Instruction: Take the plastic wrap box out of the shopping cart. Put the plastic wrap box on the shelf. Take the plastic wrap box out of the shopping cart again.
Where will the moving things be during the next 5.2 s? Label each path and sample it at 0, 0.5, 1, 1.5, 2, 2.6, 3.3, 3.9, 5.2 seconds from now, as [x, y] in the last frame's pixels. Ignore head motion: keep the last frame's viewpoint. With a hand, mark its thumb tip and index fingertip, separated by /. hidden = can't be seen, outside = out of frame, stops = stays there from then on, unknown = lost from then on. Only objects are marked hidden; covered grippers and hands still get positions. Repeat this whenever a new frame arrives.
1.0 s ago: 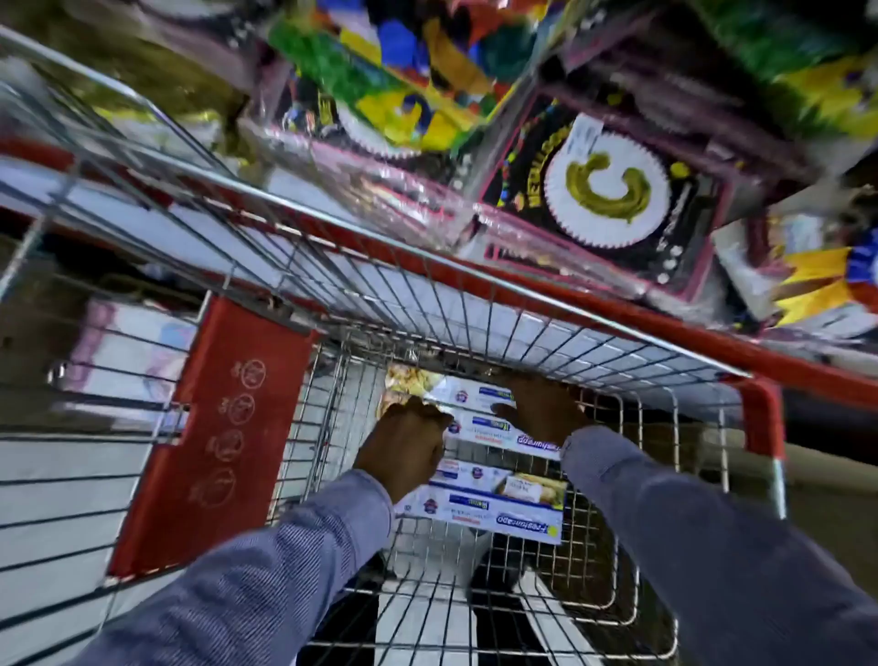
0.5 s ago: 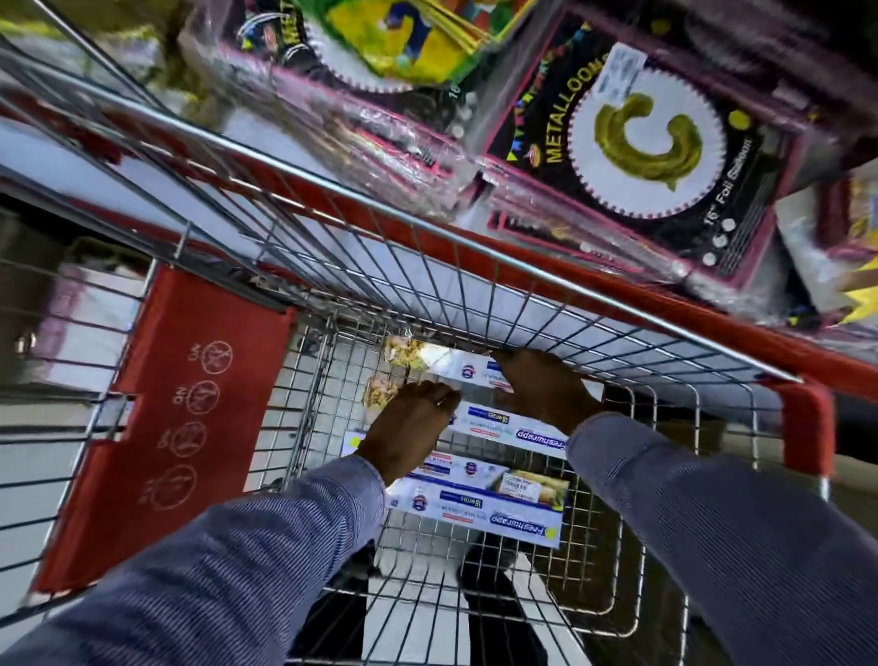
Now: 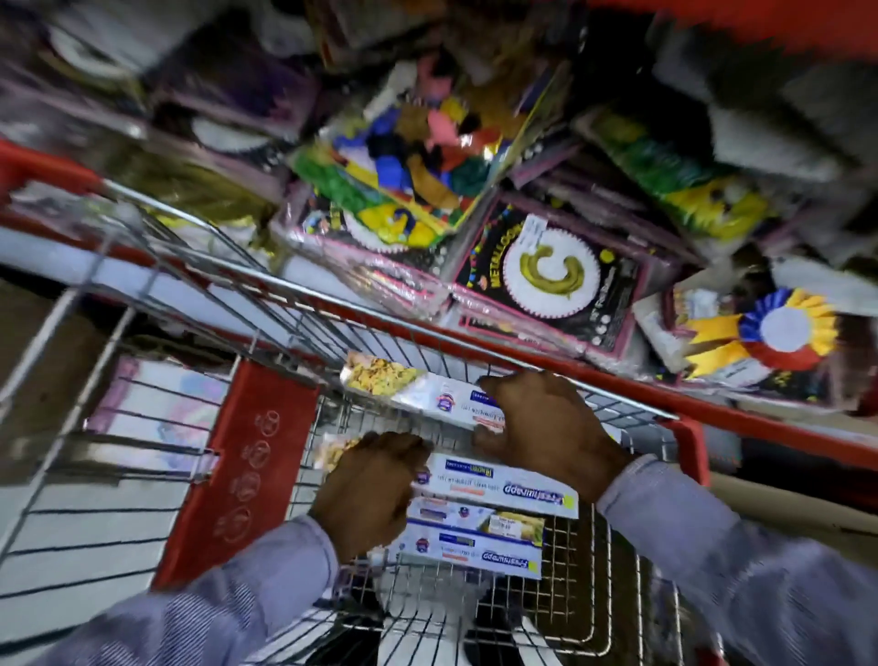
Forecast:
white Freshwrapp box: [466, 404] outside outside outside outside outside stops
white Freshwrapp box: [446, 477] [607, 108] hidden outside outside outside outside stops
white Freshwrapp box: [442, 515] [442, 515] [442, 515] [442, 515] [442, 515] [442, 515] [442, 515] [442, 515] [462, 459]
left hand: [393, 513]/[422, 451] [389, 207]/outside unknown

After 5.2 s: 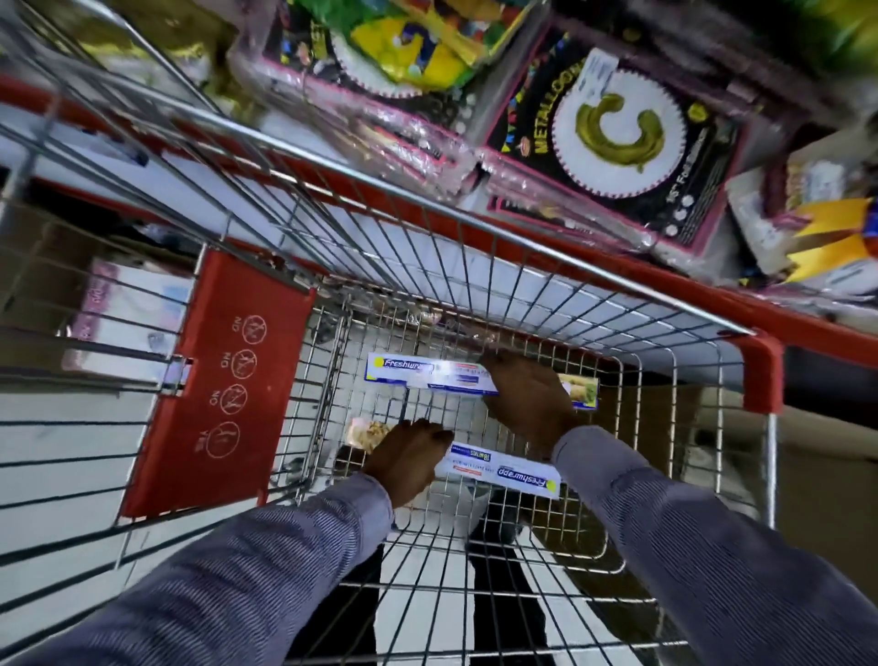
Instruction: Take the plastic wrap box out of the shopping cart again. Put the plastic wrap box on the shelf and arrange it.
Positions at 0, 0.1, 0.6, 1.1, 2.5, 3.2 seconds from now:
white Freshwrapp box: [479, 380] [488, 362] hidden hidden hidden hidden
right hand: [489, 394]/[481, 357] [494, 383]/[487, 337] unknown

